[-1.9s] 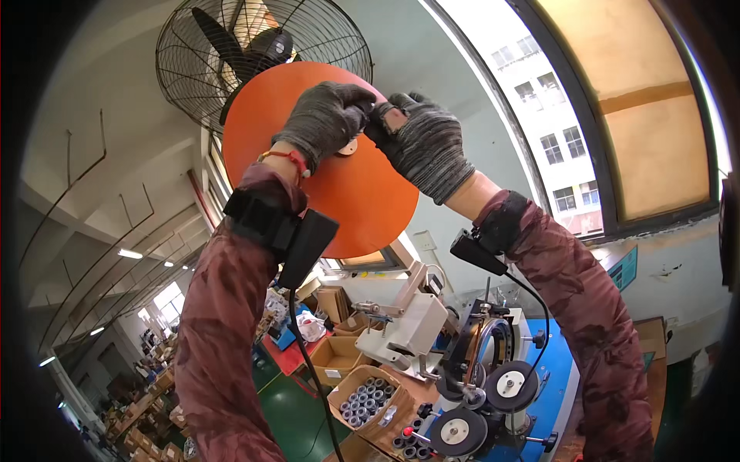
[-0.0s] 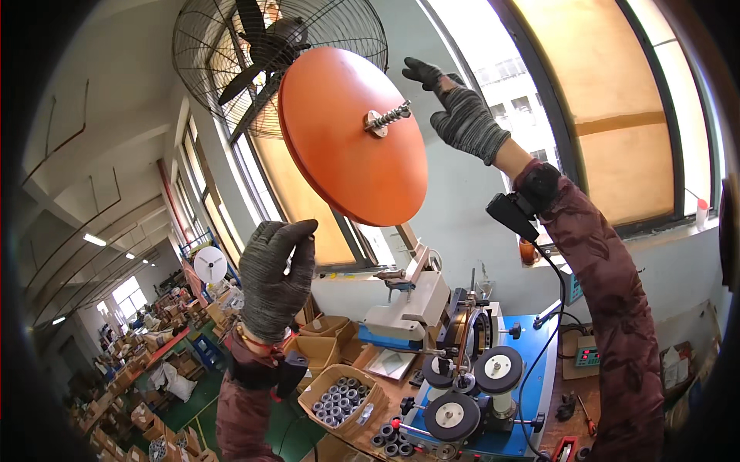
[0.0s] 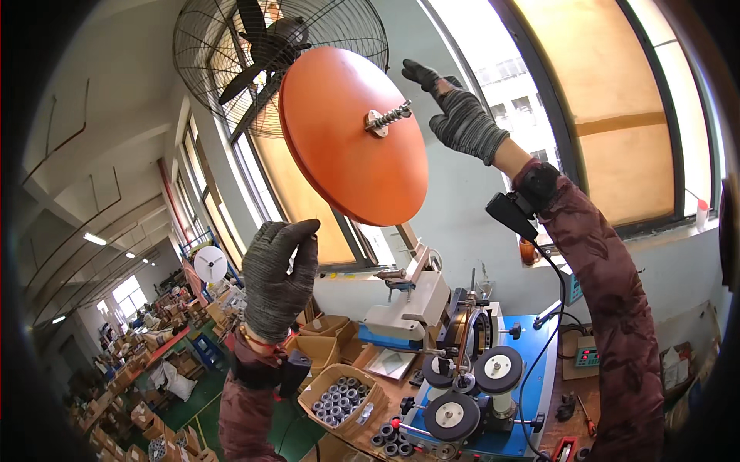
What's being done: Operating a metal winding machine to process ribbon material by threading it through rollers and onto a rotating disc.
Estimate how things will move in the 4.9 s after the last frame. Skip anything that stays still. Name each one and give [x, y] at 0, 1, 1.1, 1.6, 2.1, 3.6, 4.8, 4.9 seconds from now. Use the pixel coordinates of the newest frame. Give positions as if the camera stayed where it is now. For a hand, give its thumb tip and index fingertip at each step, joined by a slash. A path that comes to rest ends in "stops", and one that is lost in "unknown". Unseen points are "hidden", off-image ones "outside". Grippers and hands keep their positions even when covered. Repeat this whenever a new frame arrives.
clear plastic ribbon: hidden [299, 191] [374, 339] [337, 287] [357, 303] [391, 320] hidden hidden
left hand: [309, 242]/[314, 229] [316, 294]/[346, 271] [302, 326]/[349, 304] [351, 398]/[374, 390] [382, 405]/[396, 399] [431, 417]/[440, 414] [411, 448]/[417, 447] [405, 448]/[411, 446]
right hand: [441, 107]/[412, 68] [432, 119]/[408, 87] [446, 126]/[419, 98] [416, 114]/[405, 97] [403, 95]/[414, 119] [432, 137]/[439, 139] outside outside

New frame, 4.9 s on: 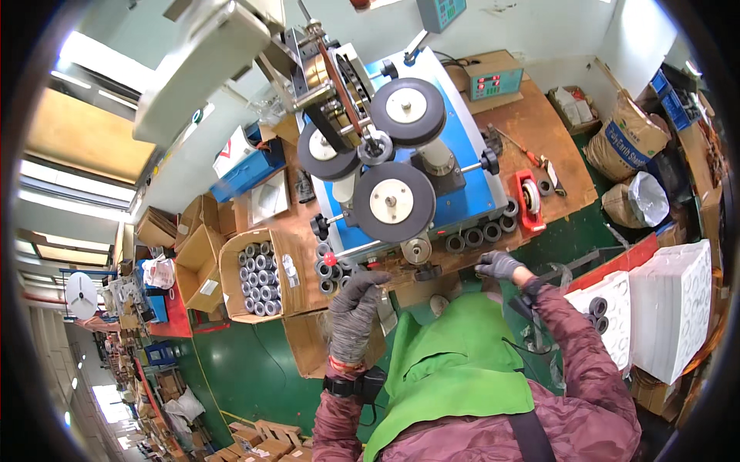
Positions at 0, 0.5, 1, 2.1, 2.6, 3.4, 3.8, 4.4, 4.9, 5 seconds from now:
clear plastic ribbon: hidden hidden [349, 219] hidden hidden hidden hidden [257, 155] [279, 183] [282, 186]
left hand: [380, 289]/[385, 280] [357, 296]/[356, 284] [360, 285]/[363, 276] [304, 364]/[297, 362] [307, 289]/[304, 277] outside outside [384, 267]/[386, 248] [375, 279]/[380, 262] [373, 288]/[379, 268]
right hand: [477, 270]/[479, 267] [410, 277]/[411, 268] [419, 321]/[423, 307] [450, 270]/[450, 266] [462, 267]/[464, 254] [522, 143]/[517, 134] unknown

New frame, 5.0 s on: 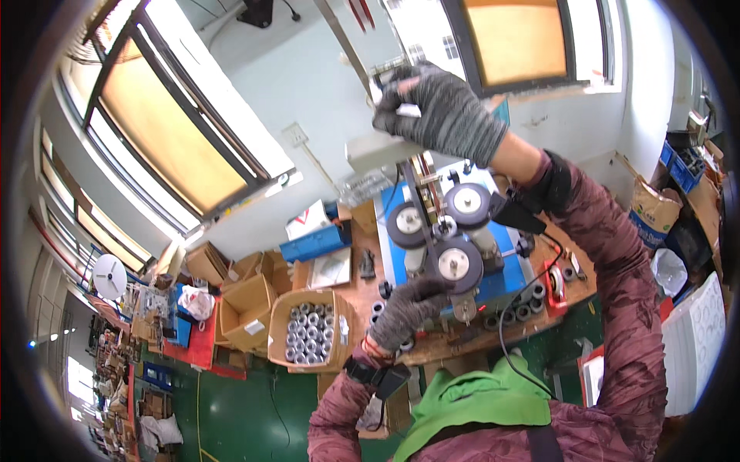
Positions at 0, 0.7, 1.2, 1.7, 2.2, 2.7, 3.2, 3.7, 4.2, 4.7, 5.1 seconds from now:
clear plastic ribbon: [421, 214] [400, 127] [385, 75] [374, 94] [377, 101] [380, 102] [391, 108] [391, 110] [389, 109] [425, 182] [436, 185]
left hand: [445, 302]/[448, 292] [275, 91]/[288, 70] [353, 42]/[363, 33] [366, 65]/[369, 58] [376, 77]/[378, 69] [381, 77]/[384, 73] [396, 89]/[397, 78] [396, 92]/[395, 79] [395, 90]/[396, 76] [369, 167]/[356, 152] [450, 246]/[447, 229]
right hand: [380, 123]/[388, 112] [388, 71]/[403, 77] [409, 64]/[414, 54] [399, 99]/[425, 58] [385, 110]/[421, 88] [384, 111]/[420, 90] [384, 114]/[418, 86] [412, 123]/[415, 109] [405, 117]/[408, 108] [459, 245]/[462, 244] [463, 264]/[468, 261]

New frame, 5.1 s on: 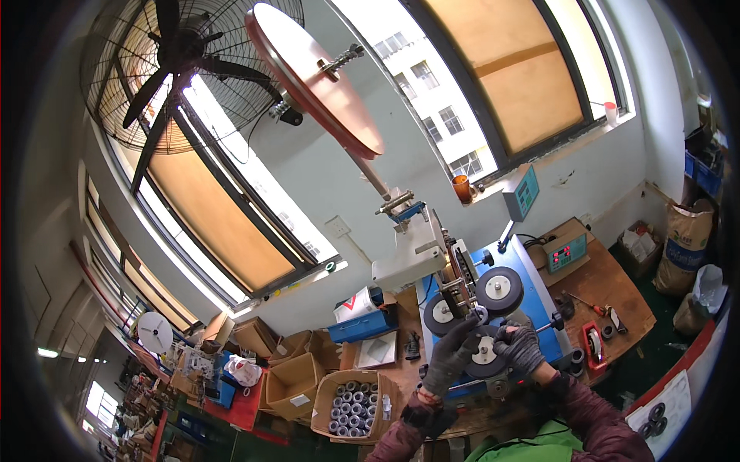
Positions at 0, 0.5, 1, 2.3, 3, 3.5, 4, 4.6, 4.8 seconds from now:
clear plastic ribbon: [460, 283] [454, 290] [448, 282] [468, 326] [477, 325] stops
left hand: [474, 338]/[473, 321] [473, 341]/[475, 340] [482, 352]/[481, 353] [481, 417]/[480, 411] [466, 407]/[476, 408] [456, 411]/[469, 411] [457, 414]/[470, 413] [453, 399]/[446, 387] [447, 398]/[444, 394]
right hand: [493, 348]/[498, 345] [483, 368]/[486, 366] [389, 56]/[389, 76] [512, 230]/[501, 224] [589, 356]/[589, 353] [598, 374]/[598, 371] [582, 366]/[582, 362] [508, 321]/[508, 325] [498, 317]/[501, 324]

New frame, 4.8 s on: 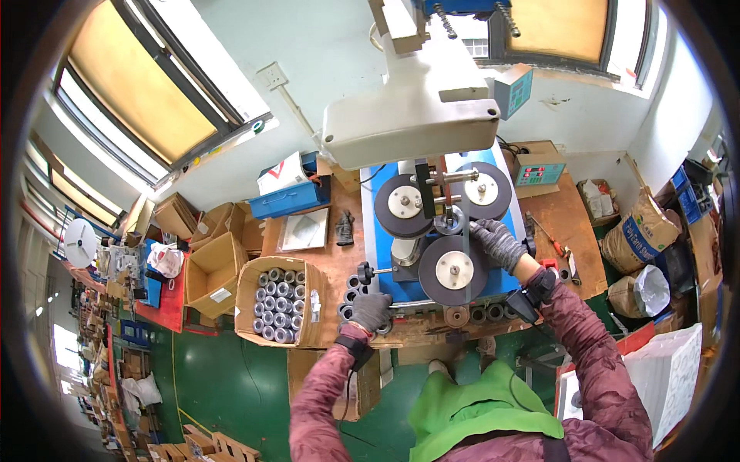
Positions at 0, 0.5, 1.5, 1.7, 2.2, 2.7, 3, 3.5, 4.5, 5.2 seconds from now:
black roller on red-knobbed lever: [453, 270] [403, 314] stops
tape-wrapped silvery ring core: [450, 221] [445, 221] [435, 227] [449, 236] hidden hidden hidden hidden hidden hidden
dark metal ring core: hidden hidden hidden hidden hidden hidden hidden [575, 397] [458, 264] [446, 223]
left hand: [386, 308]/[383, 302] [426, 395]/[416, 395] [463, 233]/[455, 218] [458, 232]/[458, 230] [461, 357]/[464, 353] [398, 340]/[399, 336] [393, 328]/[389, 328] [386, 373]/[388, 376] [340, 373]/[340, 371] [334, 301]/[341, 295]
right hand: [468, 225]/[467, 233] [459, 224]/[457, 224] [446, 205]/[446, 201] [468, 196]/[465, 188] [539, 244]/[538, 245] [600, 373]/[600, 374] [593, 416]/[592, 417] [575, 397]/[584, 388] [459, 277]/[461, 252] [462, 225]/[451, 202]

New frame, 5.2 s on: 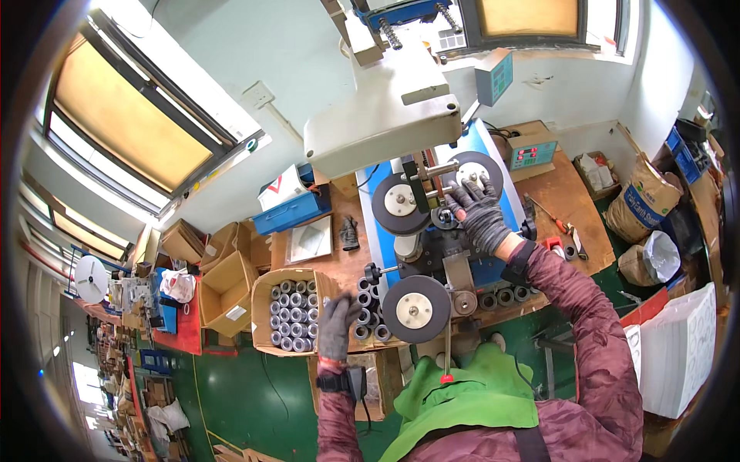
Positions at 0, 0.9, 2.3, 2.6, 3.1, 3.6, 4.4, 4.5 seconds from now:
clear plastic ribbon: hidden [486, 205] [484, 197] [484, 197] [488, 181] [492, 199] [460, 205] [461, 203]
black roller on red-knobbed lever: [415, 310] [415, 310] [463, 249] [462, 250] [463, 259] stops
left hand: [347, 304]/[352, 297] [393, 281]/[397, 269] [398, 287]/[397, 284] [401, 289]/[397, 281] [492, 215]/[491, 202] [470, 268]/[470, 263] [446, 251]/[442, 242] [444, 244]/[442, 239]
right hand: [461, 216]/[448, 195] [468, 217]/[452, 201] [538, 284]/[540, 274] [525, 301]/[526, 290] [497, 318]/[493, 309] [480, 240]/[476, 220] [467, 286]/[466, 259] [473, 282]/[475, 248]

